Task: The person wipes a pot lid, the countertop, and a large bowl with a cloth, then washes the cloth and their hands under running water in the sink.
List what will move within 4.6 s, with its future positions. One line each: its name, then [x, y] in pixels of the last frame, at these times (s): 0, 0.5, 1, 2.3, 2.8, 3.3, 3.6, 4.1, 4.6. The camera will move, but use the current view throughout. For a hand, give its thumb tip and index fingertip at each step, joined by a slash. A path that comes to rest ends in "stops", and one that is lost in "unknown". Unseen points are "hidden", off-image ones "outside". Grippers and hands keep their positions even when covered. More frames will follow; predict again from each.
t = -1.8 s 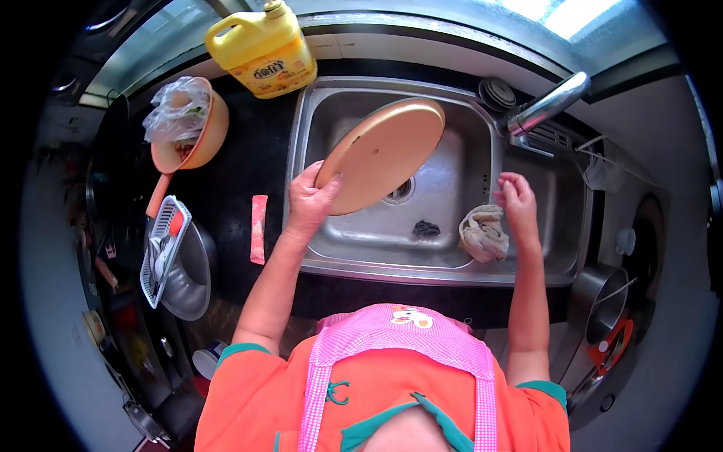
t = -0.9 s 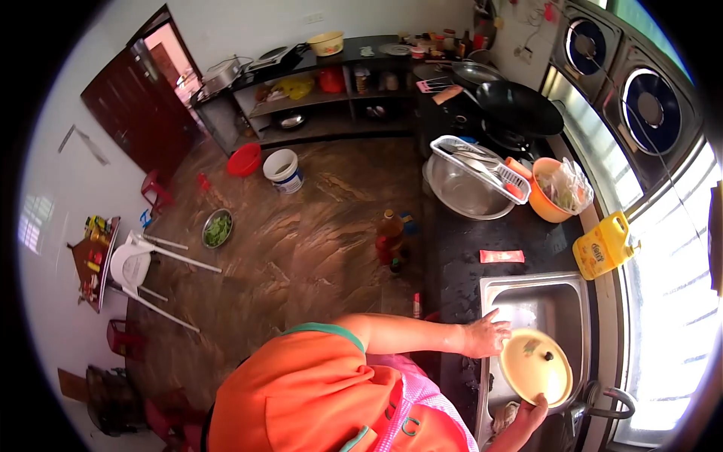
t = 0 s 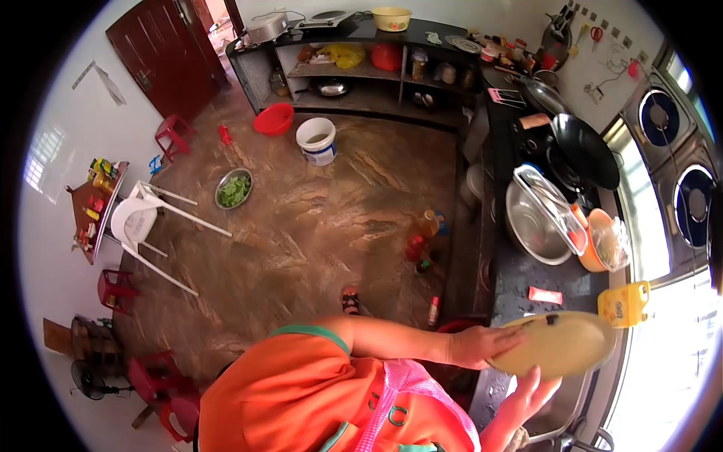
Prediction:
yellow enamel pot lid: [551, 345] [354, 131] [331, 72] [399, 27] [416, 21] [434, 16] [430, 13] stops
green striped cloth: [434, 38] [434, 38] [434, 38] [431, 29] [451, 19] [421, 1] [446, 6] [427, 9] outside
left hand: [501, 357]/[525, 333] [341, 155]/[343, 152] [325, 81]/[324, 82] [392, 25]/[389, 29] [407, 21]/[406, 25] [421, 17]/[423, 18] [420, 15]/[422, 16] stops
right hand: [534, 369]/[548, 356] [423, 164]/[433, 143] [428, 101]/[433, 89] [435, 33]/[437, 32] [457, 18]/[457, 18] [419, 8]/[419, 2] [443, 9]/[449, 7] [423, 17]/[423, 10] [444, 4]/outside

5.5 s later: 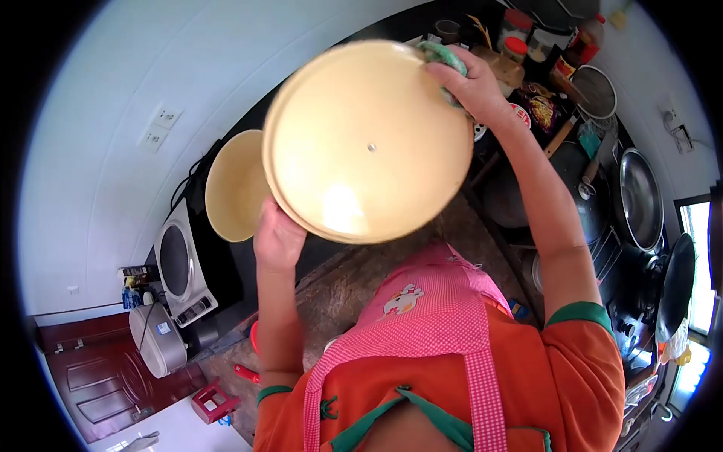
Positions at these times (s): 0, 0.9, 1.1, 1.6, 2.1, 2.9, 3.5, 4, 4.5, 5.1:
yellow enamel pot lid: [368, 142] [341, 154] [343, 143] [355, 134] [321, 128] [323, 95] [342, 114] [415, 126] [374, 125] [356, 167]
green striped cloth: [445, 66] [431, 129] [426, 161] [390, 71] [392, 162] [384, 170] [456, 173] [489, 155] [322, 166] [327, 95]
left hand: [283, 207]/[293, 173] [301, 197]/[286, 178] [302, 183]/[288, 169] [314, 187]/[305, 171] [278, 181]/[273, 169] [302, 154]/[305, 140] [307, 175]/[311, 158] [426, 252]/[413, 205] [348, 204]/[333, 171] [327, 234]/[318, 188]
right hand: [426, 71]/[424, 64] [418, 144]/[432, 127] [414, 184]/[429, 157] [382, 102]/[385, 64] [402, 202]/[388, 163] [365, 203]/[392, 159] [484, 143]/[443, 143] [474, 136]/[477, 117] [330, 208]/[332, 170] [347, 128]/[337, 101]

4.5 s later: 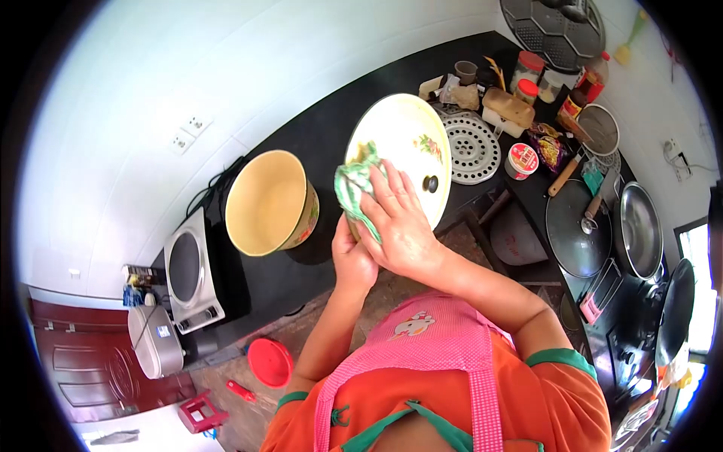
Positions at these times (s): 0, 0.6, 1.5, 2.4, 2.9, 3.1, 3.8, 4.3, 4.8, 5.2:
yellow enamel pot lid: [403, 158] [383, 194] [411, 174] [381, 167] [382, 165] [384, 173] [407, 196] [391, 177] [426, 222] [410, 194]
green striped cloth: [357, 190] [366, 127] [389, 194] [438, 162] [424, 224] [451, 199] [430, 179] [403, 239] [388, 185] [370, 183]
left hand: [375, 227]/[363, 196] [352, 253]/[347, 210] [361, 194]/[369, 181] [318, 195]/[338, 174] [315, 194]/[336, 172] [318, 199]/[339, 179] [342, 212]/[361, 194] [340, 199]/[354, 183] [371, 220]/[375, 201] [375, 238]/[364, 200]
right hand: [361, 228]/[366, 194] [380, 158]/[374, 133] [381, 222]/[378, 192] [434, 182]/[437, 158] [431, 238]/[426, 227] [454, 211]/[454, 196] [434, 209]/[427, 174] [412, 252]/[404, 237] [406, 130]/[410, 120] [362, 204]/[343, 167]

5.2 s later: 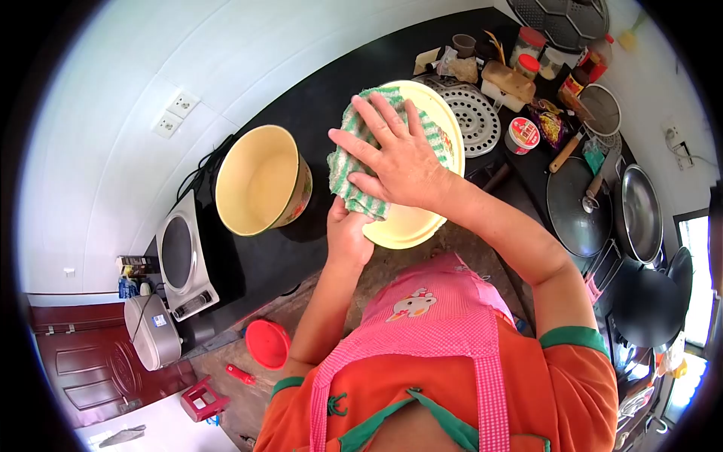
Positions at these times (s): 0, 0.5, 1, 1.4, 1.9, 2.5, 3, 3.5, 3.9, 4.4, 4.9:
yellow enamel pot lid: [409, 165] [401, 177] [366, 118] [400, 114] [380, 122] [404, 107] [412, 145] [410, 166] [425, 172] [397, 167] [390, 162]
green striped cloth: [367, 153] [417, 112] [446, 169] [489, 119] [448, 171] [458, 174] [470, 177] [501, 144] [393, 134] [433, 205] [516, 187]
left hand: [372, 211]/[360, 172] [351, 223]/[352, 181] [336, 180]/[325, 142] [326, 148]/[347, 131] [329, 156]/[336, 142] [375, 161]/[375, 150] [405, 199]/[423, 181] [359, 214]/[351, 179] [378, 224]/[367, 188] [357, 227]/[345, 188] [347, 220]/[335, 182]
right hand: [358, 174]/[337, 135] [400, 95]/[404, 89] [452, 140]/[443, 139] [484, 93]/[477, 88] [454, 147]/[455, 155] [463, 155]/[455, 148] [472, 162]/[459, 161] [508, 126]/[514, 101] [390, 161]/[376, 141] [455, 221]/[450, 219] [526, 160]/[516, 159]

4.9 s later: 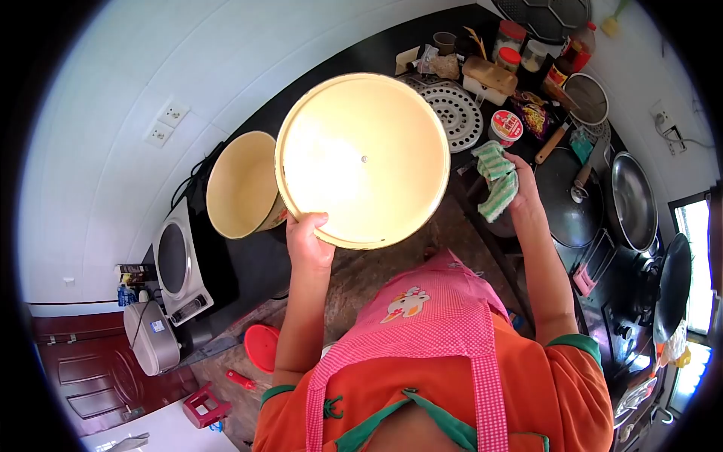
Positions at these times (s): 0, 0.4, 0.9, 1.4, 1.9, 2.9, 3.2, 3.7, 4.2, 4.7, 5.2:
yellow enamel pot lid: [363, 160] [398, 169] [516, 293] [534, 423] outside [624, 417] [634, 402] [643, 393] stops
green striped cloth: [496, 179] [499, 218] [521, 373] [499, 450] outside outside outside [632, 441] [644, 425] [643, 424] [657, 410]
left hand: [323, 218]/[312, 182] [351, 222]/[344, 187] [495, 286]/[501, 261] [534, 428]/[546, 415] outside [616, 429]/[618, 423] [625, 417]/[626, 410] [635, 409]/[637, 402] [630, 412]/[628, 407] [647, 425]/[647, 423] [658, 410]/[657, 413]
right hand: [505, 151]/[495, 151] [509, 193]/[496, 193] [538, 365]/[535, 361] outside/[511, 448] outside outside outside [641, 440]/[642, 436] [653, 420]/[651, 419] [650, 420]/[651, 418] [658, 410]/[655, 411]

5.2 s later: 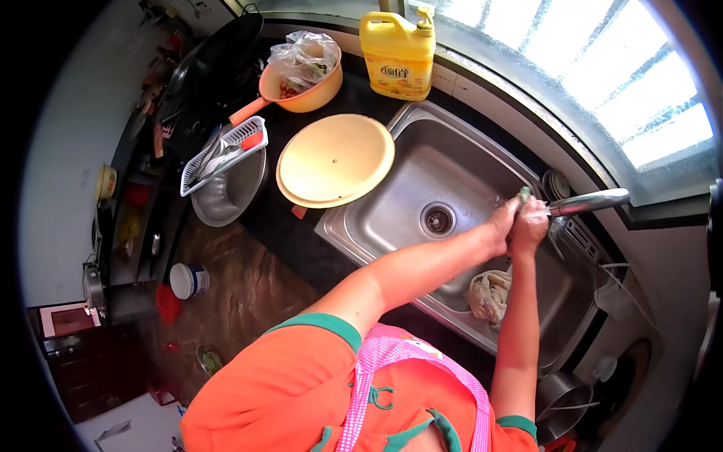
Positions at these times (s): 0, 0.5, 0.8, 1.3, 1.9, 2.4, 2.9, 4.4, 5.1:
green striped cloth: [524, 198] [530, 212] [520, 200] [510, 212] [500, 217] [515, 229] [503, 238] [462, 247] [452, 253]
left hand: [522, 194]/[537, 206] [527, 200]/[533, 202] [511, 181]/[512, 186] [515, 198]/[523, 217] [495, 195]/[509, 216] [518, 229]/[531, 233] [510, 251]/[504, 251] [470, 258]/[453, 262] [463, 267]/[459, 264]
right hand: [525, 197]/[524, 205] [547, 208]/[537, 201] [520, 214]/[519, 213] [519, 194]/[522, 202] [511, 218]/[519, 221] [534, 220]/[514, 199] [500, 214]/[491, 194] [465, 221]/[452, 204] [455, 222]/[448, 224]

